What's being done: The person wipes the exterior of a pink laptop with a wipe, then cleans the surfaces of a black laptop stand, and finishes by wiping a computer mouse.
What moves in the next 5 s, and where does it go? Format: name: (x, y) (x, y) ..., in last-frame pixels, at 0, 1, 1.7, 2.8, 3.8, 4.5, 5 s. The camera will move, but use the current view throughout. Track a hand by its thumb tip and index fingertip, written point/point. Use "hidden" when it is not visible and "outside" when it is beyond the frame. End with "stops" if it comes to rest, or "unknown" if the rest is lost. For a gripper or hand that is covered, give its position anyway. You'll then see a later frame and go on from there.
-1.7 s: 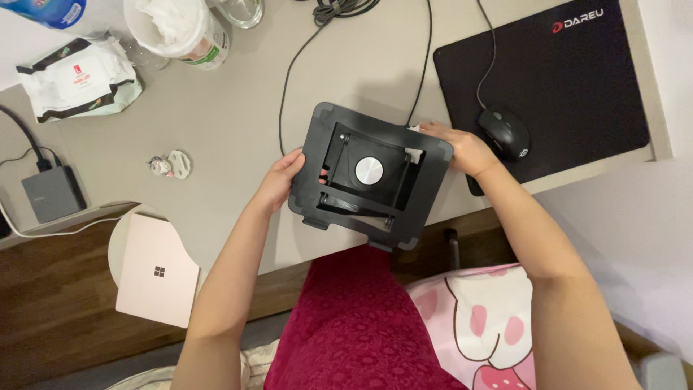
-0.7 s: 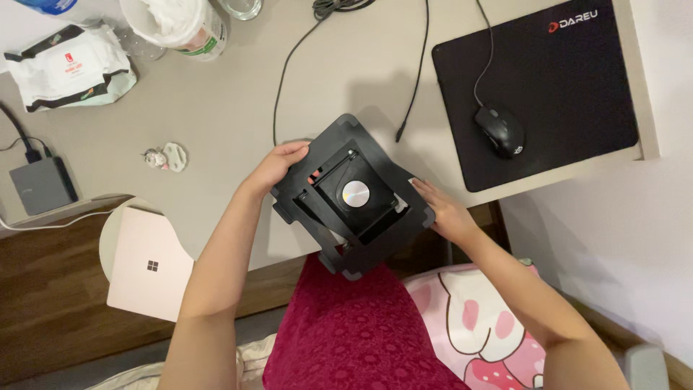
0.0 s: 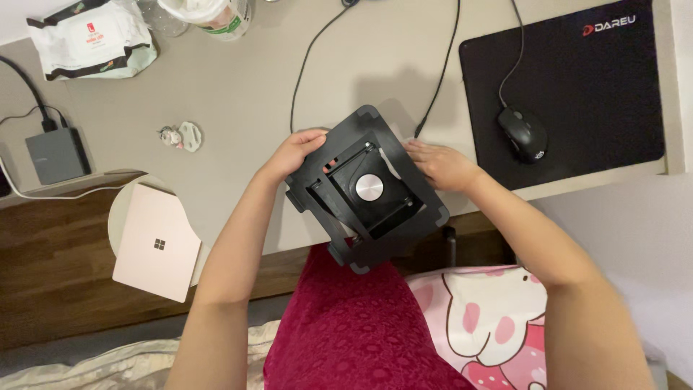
crumpled white wipe: hidden (408, 184) (422, 176) (396, 169) (360, 182) (340, 175) (335, 195)
right hand: (421, 178)/(401, 161) (431, 195)/(415, 186) (436, 199)/(422, 184) (420, 176)/(406, 169) (362, 195)/(365, 187) (341, 185)/(342, 174) (345, 203)/(340, 195)

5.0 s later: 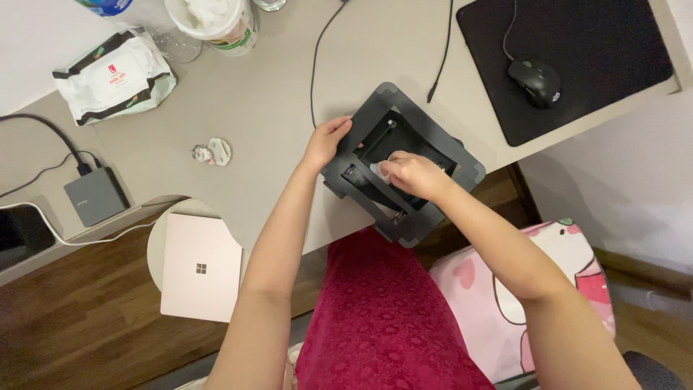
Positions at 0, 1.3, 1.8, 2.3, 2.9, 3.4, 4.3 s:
crumpled white wipe: (380, 170) (384, 152) (401, 177) (414, 145) (408, 138) (419, 156) (388, 124)
right hand: (391, 176)/(385, 169) (394, 165)/(384, 158) (418, 189)/(405, 187) (417, 166)/(414, 162) (398, 162)/(410, 141) (413, 177)/(415, 161) (393, 144)/(386, 131)

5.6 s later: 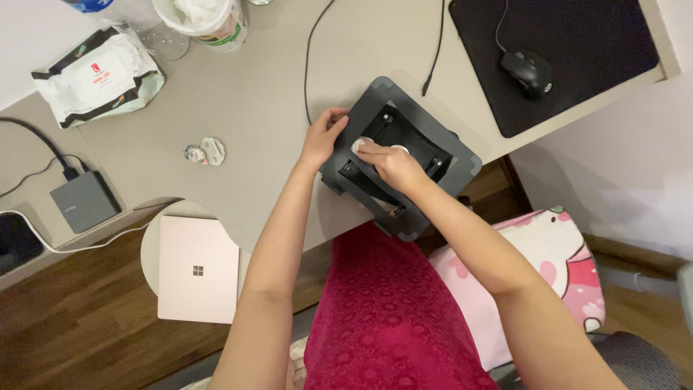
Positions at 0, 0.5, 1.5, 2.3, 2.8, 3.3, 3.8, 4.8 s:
black laptop stand: (398, 159) (395, 160) (394, 159) (416, 146) stops
crumpled white wipe: (362, 146) (421, 157) (400, 184) (395, 149) (322, 99) outside hidden hidden
left hand: (345, 120)/(347, 113) (343, 120)/(344, 115) (343, 120)/(343, 115) (331, 119)/(334, 112) (300, 133)/(302, 123) (247, 122)/(246, 111) (254, 120)/(253, 109) (327, 181)/(321, 171)
right hand: (376, 159)/(359, 153) (440, 165)/(427, 163) (409, 196)/(402, 192) (406, 159)/(402, 147) (337, 103)/(330, 88) outside (225, 2)/outside (376, 166)/(374, 137)

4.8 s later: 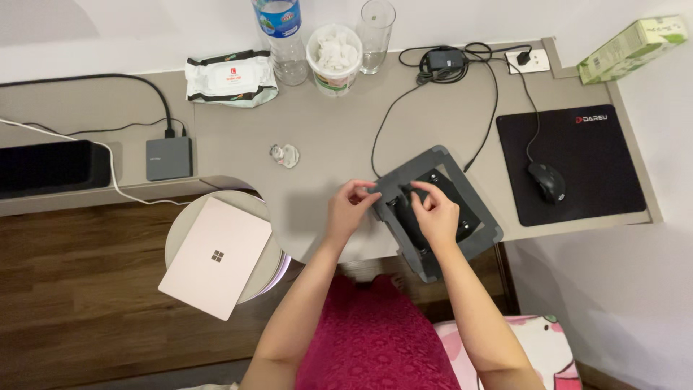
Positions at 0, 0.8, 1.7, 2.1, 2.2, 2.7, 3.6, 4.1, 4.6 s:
pack of wet wipes: (232, 79) (232, 79) (213, 77) (227, 78) (226, 79) (219, 72) stops
left hand: (377, 196)/(373, 188) (307, 173)/(313, 167) (212, 98)/(207, 87) (220, 95)/(207, 78) (220, 95)/(205, 79) (227, 91)/(207, 72) (243, 93)/(210, 74) (244, 88)/(210, 72) (243, 83)/(209, 71)
right hand: (413, 200)/(418, 178) (349, 169)/(347, 165) (230, 91)/(222, 82) (235, 94)/(224, 74) (239, 91)/(223, 73) (227, 70)/(217, 57) (223, 76)/(217, 68) (239, 62)/(225, 62) (236, 62)/(229, 58)

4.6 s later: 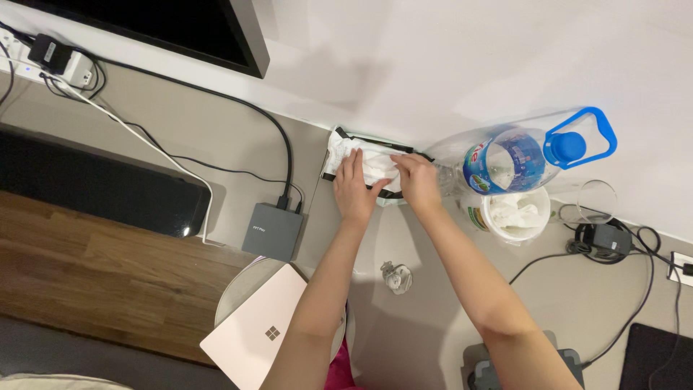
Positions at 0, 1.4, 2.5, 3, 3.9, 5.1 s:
white wet wipe sheet: (382, 165) (381, 165) (400, 242) (429, 271) outside outside
left hand: (389, 181)/(358, 150) (387, 182)/(358, 154) (384, 207)/(378, 179) (406, 229)/(392, 229) outside outside
right hand: (399, 165)/(393, 157) (406, 156)/(403, 150) (401, 227)/(401, 211) (439, 249)/(435, 237) outside outside

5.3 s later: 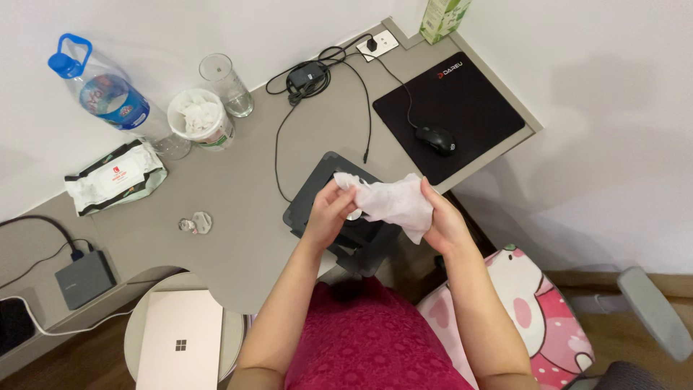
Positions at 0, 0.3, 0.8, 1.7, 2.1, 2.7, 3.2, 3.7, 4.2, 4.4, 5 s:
white wet wipe sheet: (392, 204) (394, 200) (395, 192) (396, 141) (420, 128) (454, 95) (428, 133) (431, 137) (450, 122) (464, 113) (449, 104)
black wired computer mouse: (435, 139) (435, 139) (435, 139) (435, 139) (435, 139) (435, 139) (439, 138) (442, 138) (442, 127) (452, 115) (445, 106)
left hand: (353, 189)/(360, 181) (359, 176)/(362, 171) (362, 170)/(367, 164) (381, 143)/(381, 135) (398, 120)/(394, 118) (393, 140)/(389, 137) (418, 159)/(420, 158) (412, 162)/(412, 160) (402, 155)/(403, 152) (411, 143)/(413, 140) (450, 105)/(431, 92)
right hand: (427, 180)/(405, 181) (440, 186)/(426, 183) (438, 177)/(421, 181) (416, 114)/(400, 123) (429, 106)/(416, 116) (462, 83)/(451, 82) (448, 159)/(433, 148) (434, 152)/(431, 132) (446, 115)/(436, 118) (459, 101)/(446, 106) (455, 100)/(435, 100)

